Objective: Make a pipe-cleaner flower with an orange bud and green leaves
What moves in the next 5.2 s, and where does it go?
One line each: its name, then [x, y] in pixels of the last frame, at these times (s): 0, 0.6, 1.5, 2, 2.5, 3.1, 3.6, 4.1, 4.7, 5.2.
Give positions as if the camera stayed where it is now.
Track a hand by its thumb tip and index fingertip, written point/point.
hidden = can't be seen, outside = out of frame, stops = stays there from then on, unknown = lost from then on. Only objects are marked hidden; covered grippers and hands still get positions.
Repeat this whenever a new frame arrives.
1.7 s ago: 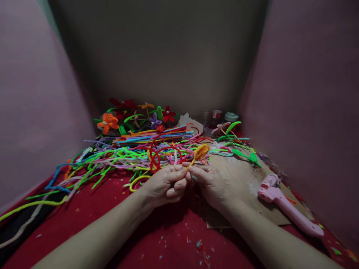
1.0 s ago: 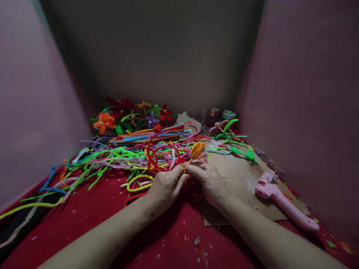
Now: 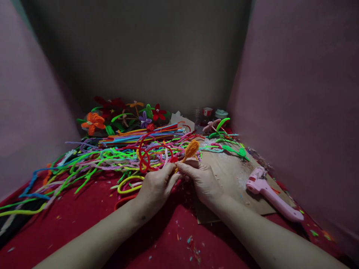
orange pipe-cleaner bud: [191, 150] [187, 148] [189, 147] [188, 149] [188, 147] [189, 149] [188, 147] [188, 148] [207, 146] [211, 148]
left hand: [179, 174]/[179, 177] [182, 169]/[181, 178] [184, 178]/[179, 181] [181, 172]/[180, 182] [179, 170]/[182, 180] [183, 174]/[180, 182] [180, 173]/[181, 183] [179, 175]/[184, 187] [186, 190]/[188, 194] [187, 194]/[189, 199]
right hand: [180, 165]/[179, 169] [181, 164]/[177, 171] [180, 165]/[176, 163] [178, 165]/[174, 170] [178, 165]/[172, 167] [178, 164]/[176, 174] [179, 164]/[174, 174] [177, 170]/[169, 170] [203, 161]/[204, 167] [209, 160]/[211, 170]

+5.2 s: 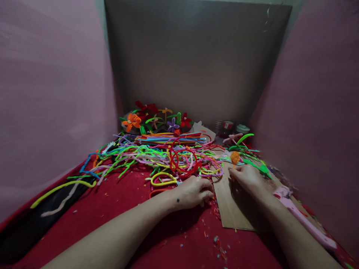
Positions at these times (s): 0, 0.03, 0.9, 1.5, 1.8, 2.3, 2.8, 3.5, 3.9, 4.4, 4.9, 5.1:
orange pipe-cleaner bud: [234, 158] [234, 159] [233, 163] [232, 166] stops
pair of green pipe cleaners: hidden hidden hidden hidden [150, 146] [132, 128] [97, 115] [140, 123] [164, 137] [200, 149] [198, 162] [198, 163]
left hand: [213, 196]/[215, 200] [213, 195]/[215, 200] [172, 157]/[176, 157] [151, 154]/[157, 153] [147, 145]/[151, 146] [132, 124]/[132, 121] [102, 115]/[103, 116] [148, 122]/[145, 122] [169, 139]/[169, 136] [190, 156]/[192, 157] [199, 166]/[198, 163] [198, 164]/[197, 163]
right hand: [232, 170]/[233, 179] [232, 170]/[233, 179] [206, 161]/[204, 160] [167, 163]/[164, 154] [171, 163]/[169, 159] [171, 165]/[171, 163] [154, 166]/[152, 164] [157, 148]/[155, 153] [215, 128]/[214, 125] [200, 160]/[198, 157] [199, 164]/[199, 167] [200, 165]/[199, 170]

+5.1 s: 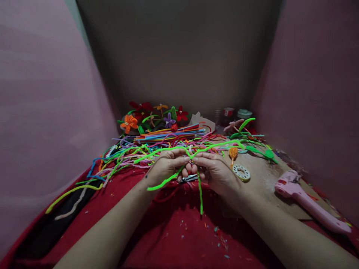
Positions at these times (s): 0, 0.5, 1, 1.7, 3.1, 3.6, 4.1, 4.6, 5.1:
pair of green pipe cleaners: [191, 157] [190, 158] [191, 158] [191, 159] [193, 159] [190, 158] [191, 161] [194, 157] [188, 167]
left hand: [192, 159]/[192, 157] [191, 159]/[194, 163] [193, 160]/[197, 159] [194, 162]/[197, 163] [188, 160]/[191, 160] [189, 159]/[192, 160] [190, 164]/[194, 159] [192, 165]/[196, 153] [191, 159]/[185, 163]
right hand: [193, 159]/[193, 164] [193, 160]/[193, 165] [194, 157]/[195, 162] [193, 158]/[193, 165] [194, 163]/[196, 169] [192, 162]/[189, 166] [192, 161]/[195, 170] [197, 160]/[195, 170] [192, 172]/[198, 180]

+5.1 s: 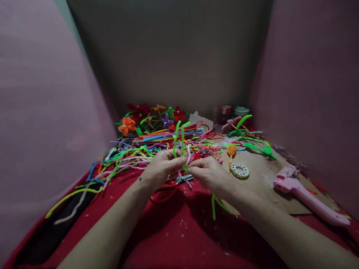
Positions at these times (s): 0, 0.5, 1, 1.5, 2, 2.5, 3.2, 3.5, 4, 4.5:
pair of green pipe cleaners: [186, 167] [180, 164] [180, 168] [190, 159] [185, 162] [179, 170] [189, 160] [188, 162] [183, 163] [180, 165]
left hand: [189, 158]/[183, 163] [164, 139]/[160, 146] [154, 136]/[150, 141] [165, 151]/[163, 144] [190, 160]/[185, 168] [160, 140]/[155, 145] [185, 161]/[187, 158] [189, 159]/[185, 162] [182, 151]/[178, 157] [181, 150]/[175, 155]
right hand: [190, 171]/[196, 179] [181, 169]/[181, 179] [181, 173]/[179, 182] [188, 162]/[185, 169] [186, 168]/[186, 175] [179, 176]/[176, 182] [191, 164]/[195, 170] [189, 168]/[190, 173] [185, 175]/[180, 175] [183, 175]/[178, 176]

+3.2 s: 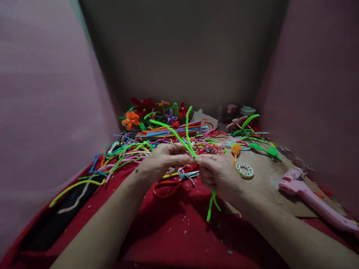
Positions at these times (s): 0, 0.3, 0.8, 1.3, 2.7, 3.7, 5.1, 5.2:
pair of green pipe cleaners: [195, 156] [193, 158] [187, 159] [185, 161] [176, 161] [184, 160] [195, 159] [195, 160]
left hand: [190, 157]/[192, 154] [194, 156]/[190, 159] [187, 147]/[182, 153] [185, 146]/[179, 151] [175, 143]/[171, 149] [186, 148]/[181, 150] [196, 158]/[200, 159] [195, 158]/[199, 160]
right hand: [196, 160]/[201, 166] [194, 164]/[195, 169] [188, 171]/[183, 171] [187, 171]/[182, 171] [177, 182]/[175, 191] [188, 159]/[182, 167] [197, 161]/[196, 165] [198, 162]/[195, 165]

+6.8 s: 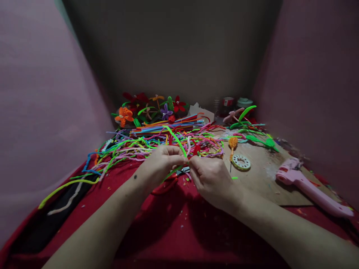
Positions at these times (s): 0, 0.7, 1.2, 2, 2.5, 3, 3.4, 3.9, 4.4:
pair of green pipe cleaners: [186, 158] [190, 156] [187, 161] [186, 156] [180, 159] [186, 165] [187, 166] [190, 162] [194, 173]
left hand: [190, 161]/[184, 166] [184, 158]/[193, 153] [187, 161]/[187, 165] [187, 154]/[181, 160] [179, 156]/[169, 164] [188, 166]/[179, 174] [187, 160]/[184, 166] [189, 156]/[188, 162] [189, 153]/[188, 156]
right hand: [191, 166]/[193, 177] [194, 159]/[198, 166] [190, 165]/[192, 170] [186, 161]/[186, 173] [191, 178]/[178, 173] [189, 162]/[186, 167] [188, 164]/[194, 176] [186, 159]/[191, 167] [185, 165]/[185, 168]

